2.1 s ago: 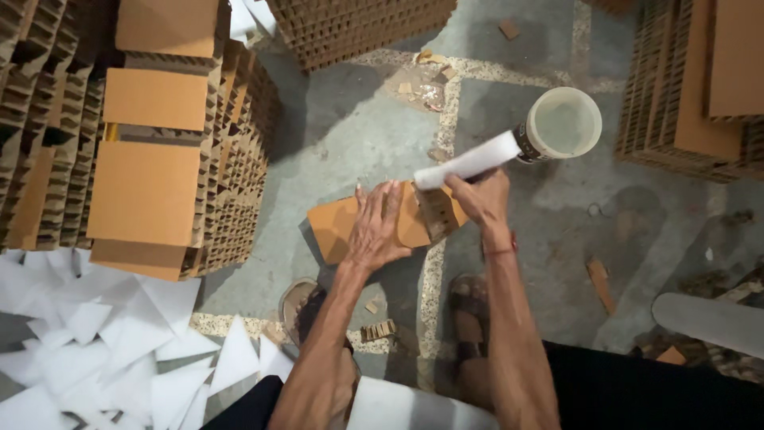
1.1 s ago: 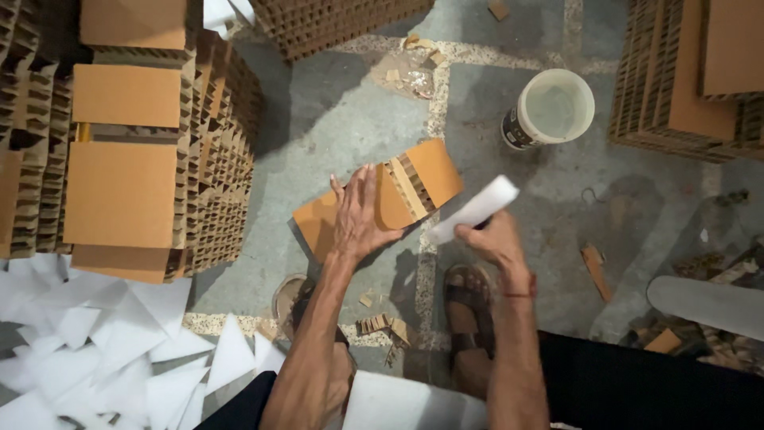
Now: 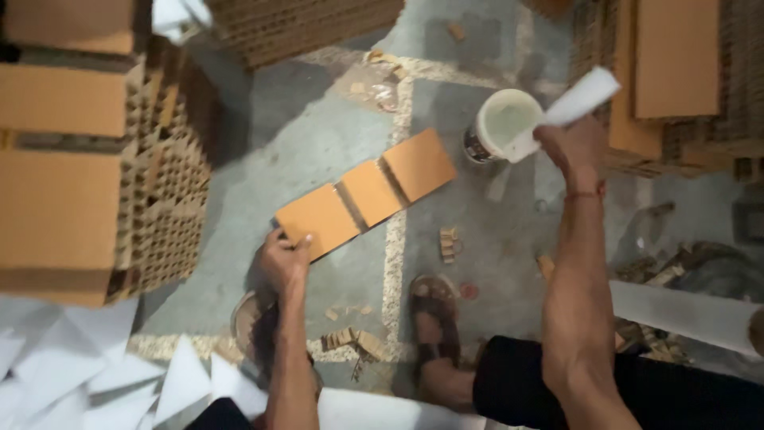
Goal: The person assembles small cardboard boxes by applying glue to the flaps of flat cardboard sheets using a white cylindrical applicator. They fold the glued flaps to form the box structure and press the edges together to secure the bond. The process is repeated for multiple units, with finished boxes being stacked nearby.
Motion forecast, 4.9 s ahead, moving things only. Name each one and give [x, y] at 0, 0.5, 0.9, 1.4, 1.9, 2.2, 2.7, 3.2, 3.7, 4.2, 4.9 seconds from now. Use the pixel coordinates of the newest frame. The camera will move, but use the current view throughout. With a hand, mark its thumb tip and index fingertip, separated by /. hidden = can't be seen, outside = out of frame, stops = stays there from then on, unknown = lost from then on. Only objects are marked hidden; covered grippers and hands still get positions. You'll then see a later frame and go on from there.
white foam glue applicator: [563, 112] [446, 193] [373, 216] [351, 196] [347, 175] [384, 212] [361, 164] [446, 169] [442, 172] [414, 127] [440, 183]
left hand: [310, 238]/[285, 229] [320, 233]/[279, 218] [320, 227]/[285, 213] [326, 223]/[281, 213] [324, 224]/[283, 214] [325, 225]/[284, 211] [323, 226]/[281, 213] [324, 228]/[278, 212] [322, 229]/[282, 216] stops
right hand: [546, 126]/[564, 114] [422, 199]/[430, 196] [345, 225]/[350, 218] [324, 201]/[327, 194] [330, 194]/[338, 182] [363, 223]/[368, 219] [345, 182]/[354, 166] [416, 183]/[426, 179] [413, 174]/[419, 170] [393, 137]/[398, 130] [426, 199]/[426, 180]

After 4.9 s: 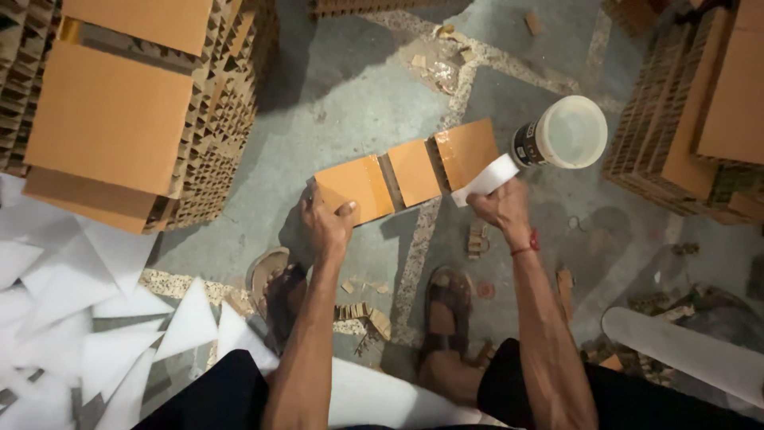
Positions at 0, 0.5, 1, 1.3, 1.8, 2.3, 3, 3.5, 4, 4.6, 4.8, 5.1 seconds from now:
three-panel honeycomb cardboard piece: [413, 172] [410, 172] [416, 175] [412, 172] [408, 172] [398, 172] [394, 176] [392, 177] [394, 178] [362, 193] hidden hidden
white foam glue applicator: [486, 179] [479, 190] [577, 211] [560, 199] stops
left hand: [351, 204]/[316, 181] [351, 205]/[313, 183] [355, 209]/[319, 184] [351, 206]/[310, 181] [346, 206]/[311, 181] [353, 184]/[329, 158] [370, 184]/[352, 148] [372, 185]/[357, 161] [371, 182]/[355, 170] [365, 203]/[343, 193] [327, 230]/[303, 219] [266, 266]/[239, 249]
right hand: [471, 194]/[476, 173] [472, 205]/[475, 190] [598, 203]/[582, 201] [536, 182]/[524, 178] [469, 165]/[489, 151] [427, 180]/[450, 163] [402, 195]/[428, 180] [398, 195]/[429, 182] [400, 200]/[430, 178] [337, 226]/[362, 209] [281, 274]/[305, 243] [252, 304]/[275, 261]

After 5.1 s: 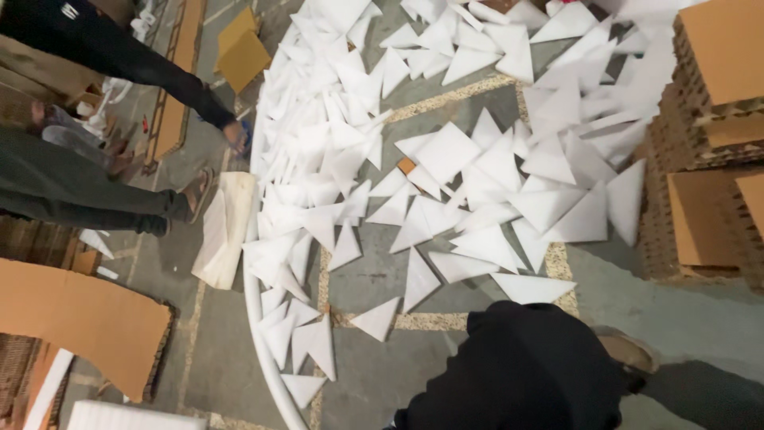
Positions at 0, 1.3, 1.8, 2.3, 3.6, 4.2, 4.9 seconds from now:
left hand: [758, 377]/[744, 336] outside outside outside outside outside outside
right hand: [651, 363]/[720, 372] outside outside outside outside outside outside

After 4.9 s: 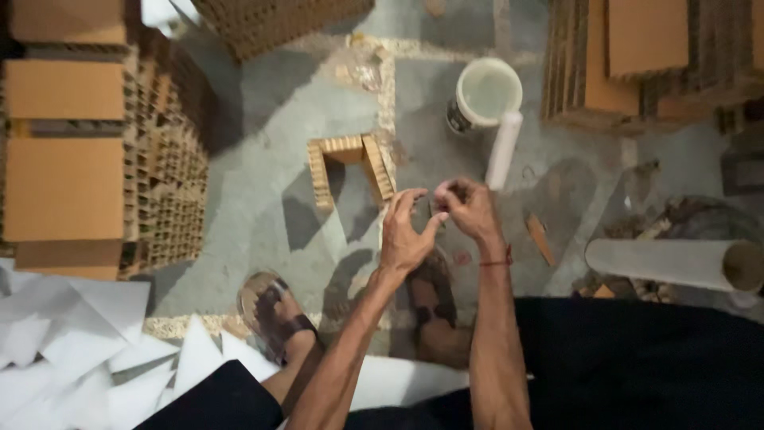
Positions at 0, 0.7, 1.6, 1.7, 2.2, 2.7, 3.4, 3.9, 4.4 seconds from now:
three-panel honeycomb cardboard piece: [349, 165] [349, 165] [349, 165] [349, 165] [353, 157] [355, 159] [361, 152] [357, 152] [365, 169]
thin red rubber band: [437, 201] [371, 186] [343, 168] [347, 169] [352, 193] [335, 223] hidden hidden hidden
left hand: [439, 214]/[423, 194] [346, 186]/[344, 189] [302, 181]/[282, 122] [309, 182]/[292, 133] [328, 204]/[320, 189] [335, 240]/[322, 221] [387, 157]/[330, 114] [386, 154]/[328, 113] [360, 180]/[325, 161]
right hand: [444, 193]/[442, 195] [396, 201]/[393, 192] [376, 162]/[382, 105] [378, 162]/[385, 111] [372, 177]/[382, 136] [371, 183]/[379, 128] [401, 216]/[401, 175] [412, 231]/[411, 207] [393, 173]/[408, 157]

